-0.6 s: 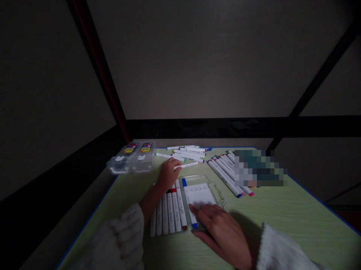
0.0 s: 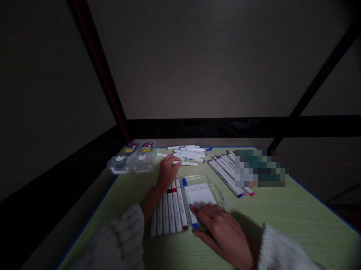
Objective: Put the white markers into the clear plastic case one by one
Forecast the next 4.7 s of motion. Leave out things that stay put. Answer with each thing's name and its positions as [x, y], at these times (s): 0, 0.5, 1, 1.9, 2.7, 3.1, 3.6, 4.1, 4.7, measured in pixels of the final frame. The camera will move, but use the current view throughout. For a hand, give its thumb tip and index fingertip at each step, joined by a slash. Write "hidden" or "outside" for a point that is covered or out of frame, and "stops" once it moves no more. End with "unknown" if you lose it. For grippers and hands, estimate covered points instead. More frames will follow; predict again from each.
white marker with pink ends: [185, 164] [187, 163] [189, 168] [193, 179] [194, 184] [194, 184] [194, 187] [194, 188] [193, 192]
left hand: [180, 162]/[182, 163] [178, 159]/[179, 159] [180, 160]/[179, 162] [188, 166]/[185, 172] [190, 169]/[186, 174] [191, 171]/[187, 174] [191, 174]/[189, 174] stops
right hand: [197, 233]/[189, 209] [197, 232]/[189, 209] [197, 233]/[189, 209] [210, 209]/[202, 203] [215, 207]/[203, 201] [214, 209]/[201, 203] [210, 211]/[200, 208] [208, 212]/[199, 212] [205, 215]/[198, 217]

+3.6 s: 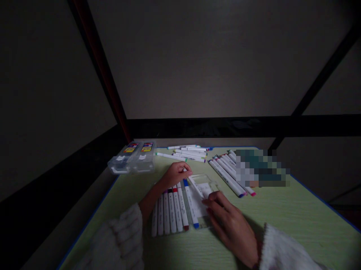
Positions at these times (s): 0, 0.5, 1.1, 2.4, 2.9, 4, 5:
white marker with pink ends: [195, 187] [195, 188] [194, 192] [194, 197] stops
right hand: [212, 211]/[202, 209] [210, 212]/[201, 212] [207, 216]/[200, 218] [205, 220]/[198, 225] [203, 221]/[198, 226] stops

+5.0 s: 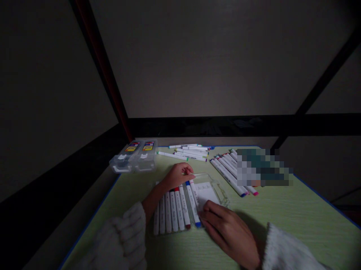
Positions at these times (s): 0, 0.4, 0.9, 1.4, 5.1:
left hand: [193, 177]/[192, 175] [194, 178]/[192, 174] [192, 179]/[193, 176] [192, 179]/[193, 176] [184, 170]/[185, 160]
right hand: [205, 220]/[202, 227] [205, 221]/[203, 228] [205, 220]/[203, 227] [202, 227]/[201, 227] unknown

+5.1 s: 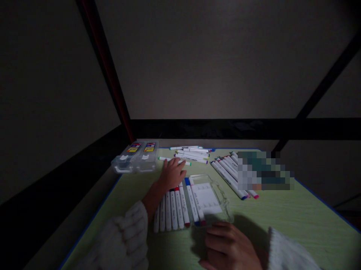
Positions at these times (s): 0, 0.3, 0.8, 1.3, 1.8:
left hand: [185, 171]/[186, 162] [185, 172]/[189, 164] [177, 169]/[180, 165] stops

